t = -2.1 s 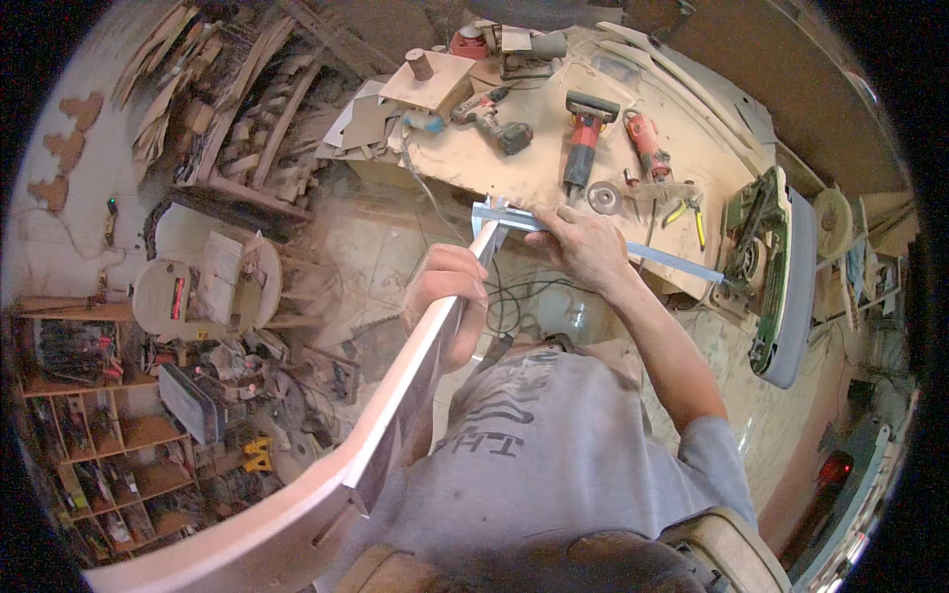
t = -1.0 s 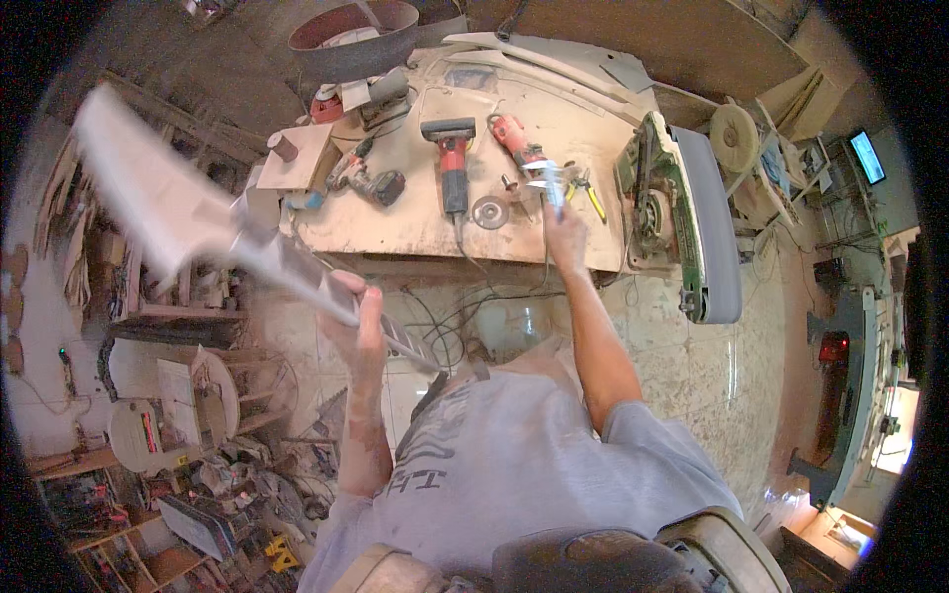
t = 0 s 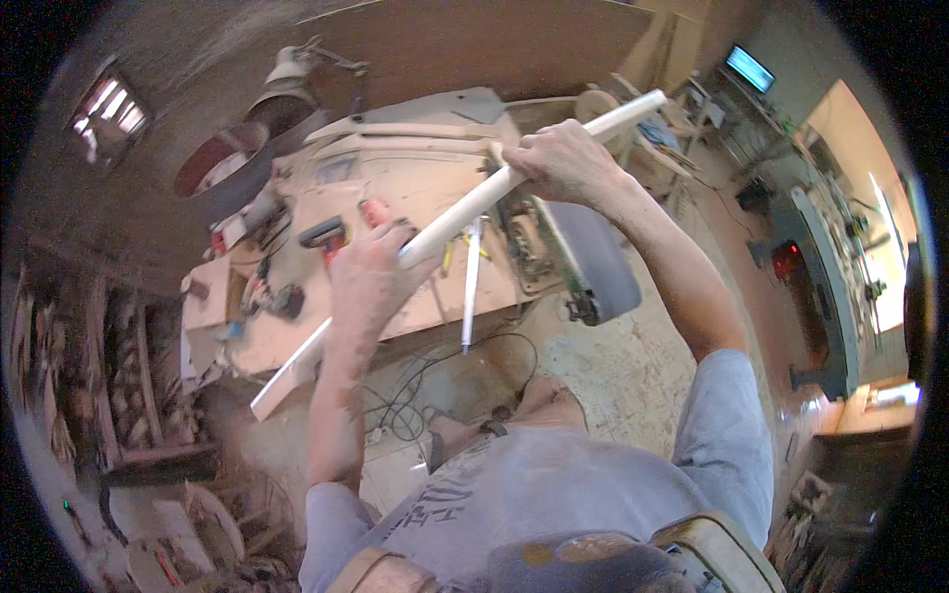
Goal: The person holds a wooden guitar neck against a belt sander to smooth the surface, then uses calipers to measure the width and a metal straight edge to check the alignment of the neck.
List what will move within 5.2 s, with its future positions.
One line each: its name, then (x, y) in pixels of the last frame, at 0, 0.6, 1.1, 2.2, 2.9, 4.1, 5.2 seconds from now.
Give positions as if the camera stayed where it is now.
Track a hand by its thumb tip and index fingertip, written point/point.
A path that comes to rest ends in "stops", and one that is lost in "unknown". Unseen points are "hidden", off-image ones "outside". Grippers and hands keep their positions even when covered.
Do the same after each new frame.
wooden guitar neck: (452, 222) (601, 218) (568, 207) (596, 196) (526, 209) (547, 203) (589, 193)
left hand: (433, 263)/(414, 244) (536, 254)/(518, 227) (462, 236)/(461, 223) (520, 224)/(508, 211) (395, 257)/(393, 243) (420, 247)/(411, 236) (506, 224)/(490, 212)
right hand: (539, 181)/(530, 163) (680, 201)/(675, 190) (662, 196)/(652, 175) (678, 190)/(679, 171) (625, 190)/(614, 170) (638, 188)/(626, 165) (671, 182)/(669, 164)

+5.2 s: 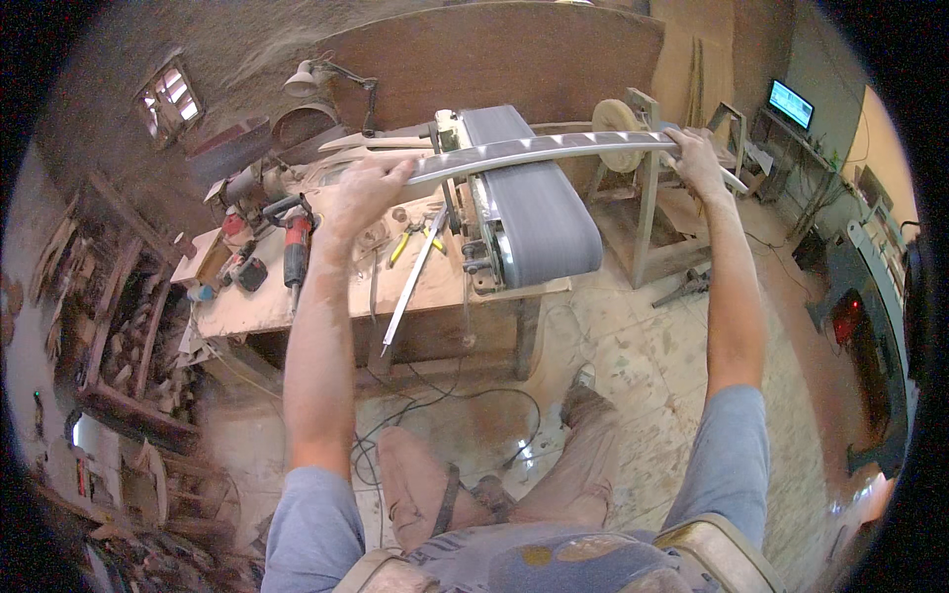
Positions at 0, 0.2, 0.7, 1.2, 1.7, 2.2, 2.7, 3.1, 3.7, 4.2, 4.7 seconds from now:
wooden guitar neck: (541, 148) (476, 154) (476, 155) (540, 149) (449, 160) (424, 164) (436, 163) (527, 150) (552, 148) (537, 147) (483, 149)
left hand: (407, 163)/(404, 163) (332, 187)/(335, 183) (325, 187)/(329, 182) (406, 165)/(403, 163) (300, 205)/(305, 200) (274, 214)/(285, 210) (288, 204)/(296, 202) (391, 168)/(389, 166) (431, 165)/(427, 162) (402, 172)/(403, 163) (346, 180)/(346, 177)
right hand: (670, 151)/(661, 128) (622, 142)/(606, 125) (624, 145)/(604, 127) (667, 150)/(660, 127) (591, 139)/(574, 122) (563, 145)/(551, 132) (581, 144)/(566, 132) (663, 149)/(656, 128) (672, 152)/(668, 130) (664, 145)/(659, 126) (621, 136)/(612, 128)

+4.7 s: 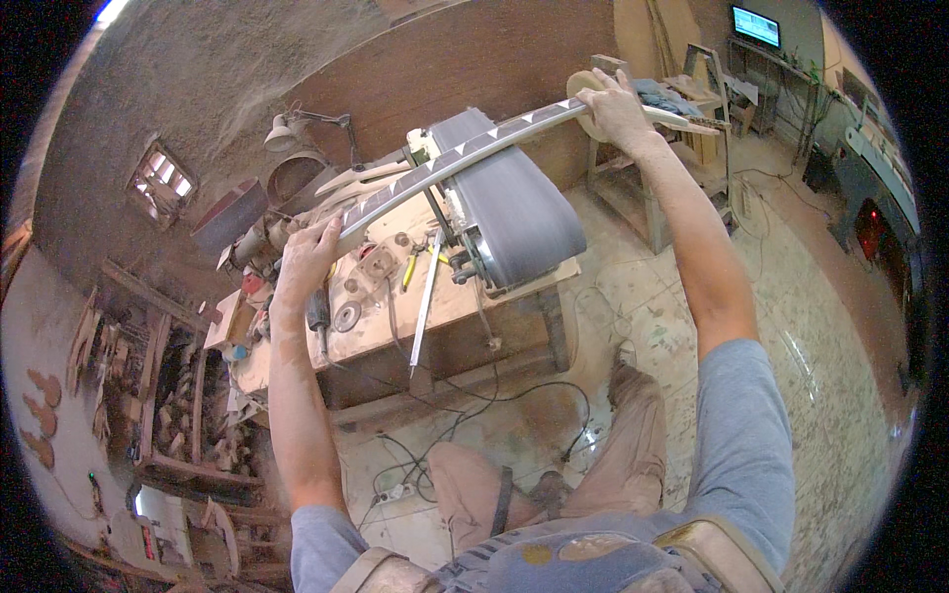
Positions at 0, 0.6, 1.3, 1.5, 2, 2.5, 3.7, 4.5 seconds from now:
wooden guitar neck: (457, 157) (414, 178) (485, 154) (500, 147) (383, 173) (421, 253) (379, 264) (477, 162)
left hand: (336, 222)/(337, 218) (294, 250)/(299, 244) (380, 235)/(356, 216) (395, 243)/(377, 231) (429, 429)/(479, 407) (423, 410)/(480, 417) (279, 214)/(300, 189) (379, 199)/(387, 181)
right hand: (590, 105)/(580, 99) (553, 120)/(538, 112) (622, 112)/(601, 102) (655, 77)/(631, 55) (510, 277)/(508, 218) (467, 417)/(452, 361) (568, 427)/(541, 354) (626, 130)/(604, 112)

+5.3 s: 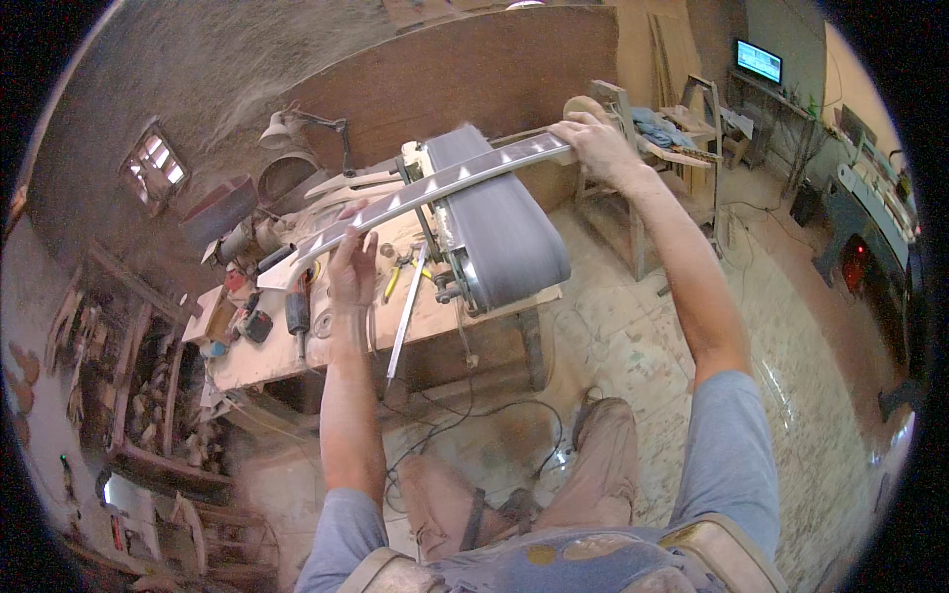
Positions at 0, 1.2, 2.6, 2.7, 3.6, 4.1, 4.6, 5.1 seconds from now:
wooden guitar neck: (442, 184) (428, 188) (494, 163) (495, 163) (447, 180) (520, 161) (470, 174) (393, 194)
left hand: (348, 226)/(350, 207) (337, 232)/(341, 213) (388, 200)/(389, 200) (388, 200)/(389, 200) (326, 234)/(329, 229) (403, 198)/(407, 196) (350, 227)/(352, 222) (330, 327)/(319, 312)
right hand: (576, 152)/(555, 130) (568, 154)/(547, 137) (638, 131)/(615, 110) (639, 132)/(615, 109) (584, 136)/(567, 122) (644, 134)/(631, 113) (602, 133)/(589, 124) (548, 75)/(522, 52)

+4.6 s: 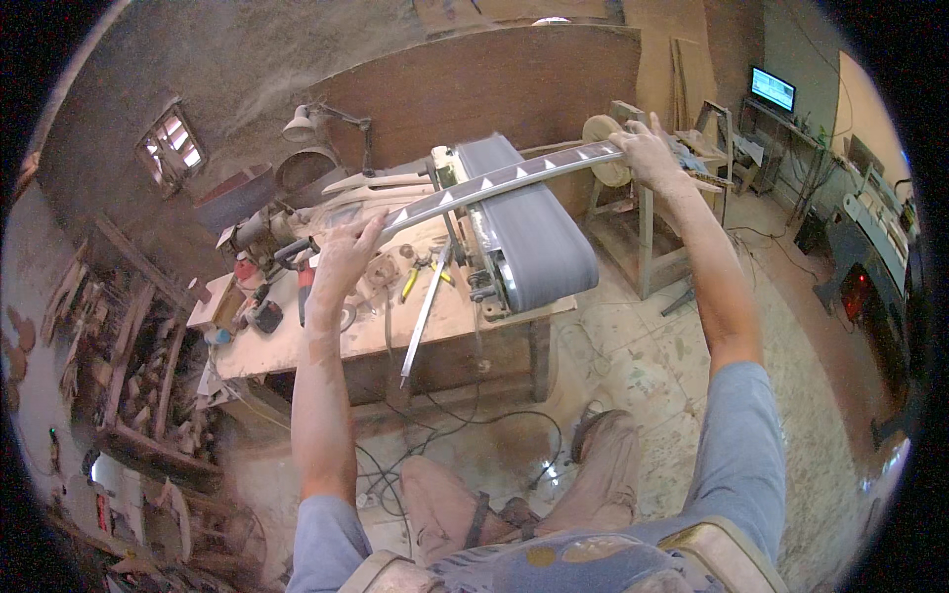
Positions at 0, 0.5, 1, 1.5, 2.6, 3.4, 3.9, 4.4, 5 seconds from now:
wooden guitar neck: (501, 181) (432, 191) (493, 112) (508, 118) (446, 197) (490, 178) (473, 230) (441, 241) (443, 246)
left hand: (381, 220)/(382, 216) (352, 319)/(341, 302) (515, 342)/(526, 314) (441, 61)/(463, 74) (364, 212)/(373, 204) (424, 177)/(436, 175) (324, 171)/(327, 167) (298, 212)/(324, 187) (332, 246)/(371, 233)
right hand: (626, 153)/(614, 142) (587, 93)/(566, 69) (492, 327)/(479, 237) (582, 300)/(561, 224) (579, 172)/(554, 154) (655, 179)/(639, 161) (700, 331)/(682, 305) (642, 336)/(624, 284) (619, 245)/(591, 215)

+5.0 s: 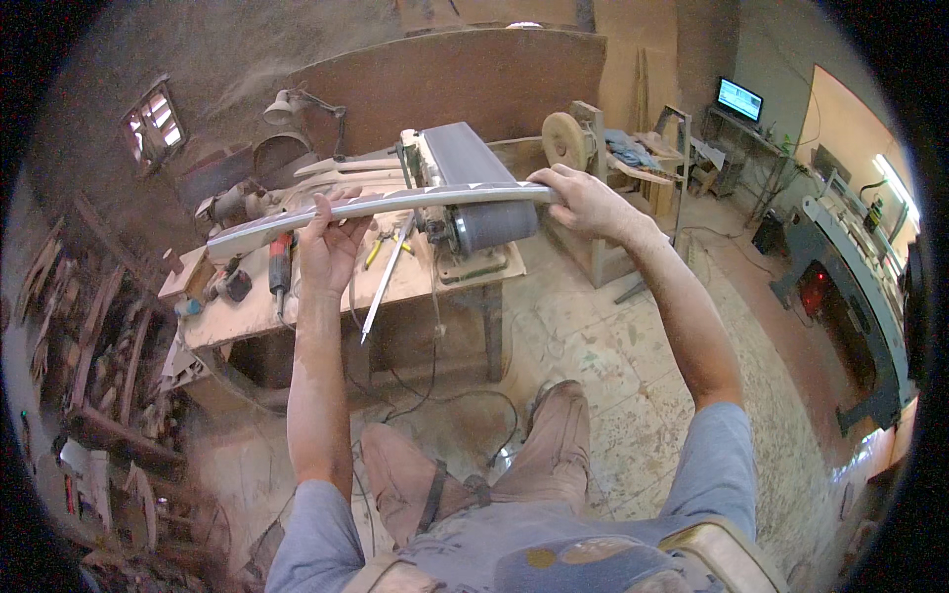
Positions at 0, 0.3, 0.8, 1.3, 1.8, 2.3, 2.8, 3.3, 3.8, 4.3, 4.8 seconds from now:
wooden guitar neck: (408, 200) (408, 203) (404, 200) (407, 211) (410, 210) (421, 210) (425, 209) (419, 204) (432, 211) (461, 190) (466, 200)
left hand: (313, 197)/(347, 190) (316, 211)/(342, 198) (320, 211)/(328, 194) (317, 216)/(334, 208) (316, 217)/(335, 205) (332, 218)/(349, 207) (343, 218)/(355, 202) (330, 228)/(331, 205) (243, 284)/(288, 228) (286, 202)/(299, 206) (333, 222)/(329, 223)
right hand: (560, 205)/(536, 181) (561, 198)/(533, 172) (557, 195)/(533, 164) (561, 199)/(535, 177) (561, 208)/(537, 179) (580, 194)/(561, 171) (582, 198)/(568, 176) (576, 181)/(564, 160) (591, 199)/(575, 186) (618, 171)/(607, 155) (617, 190)/(611, 162)

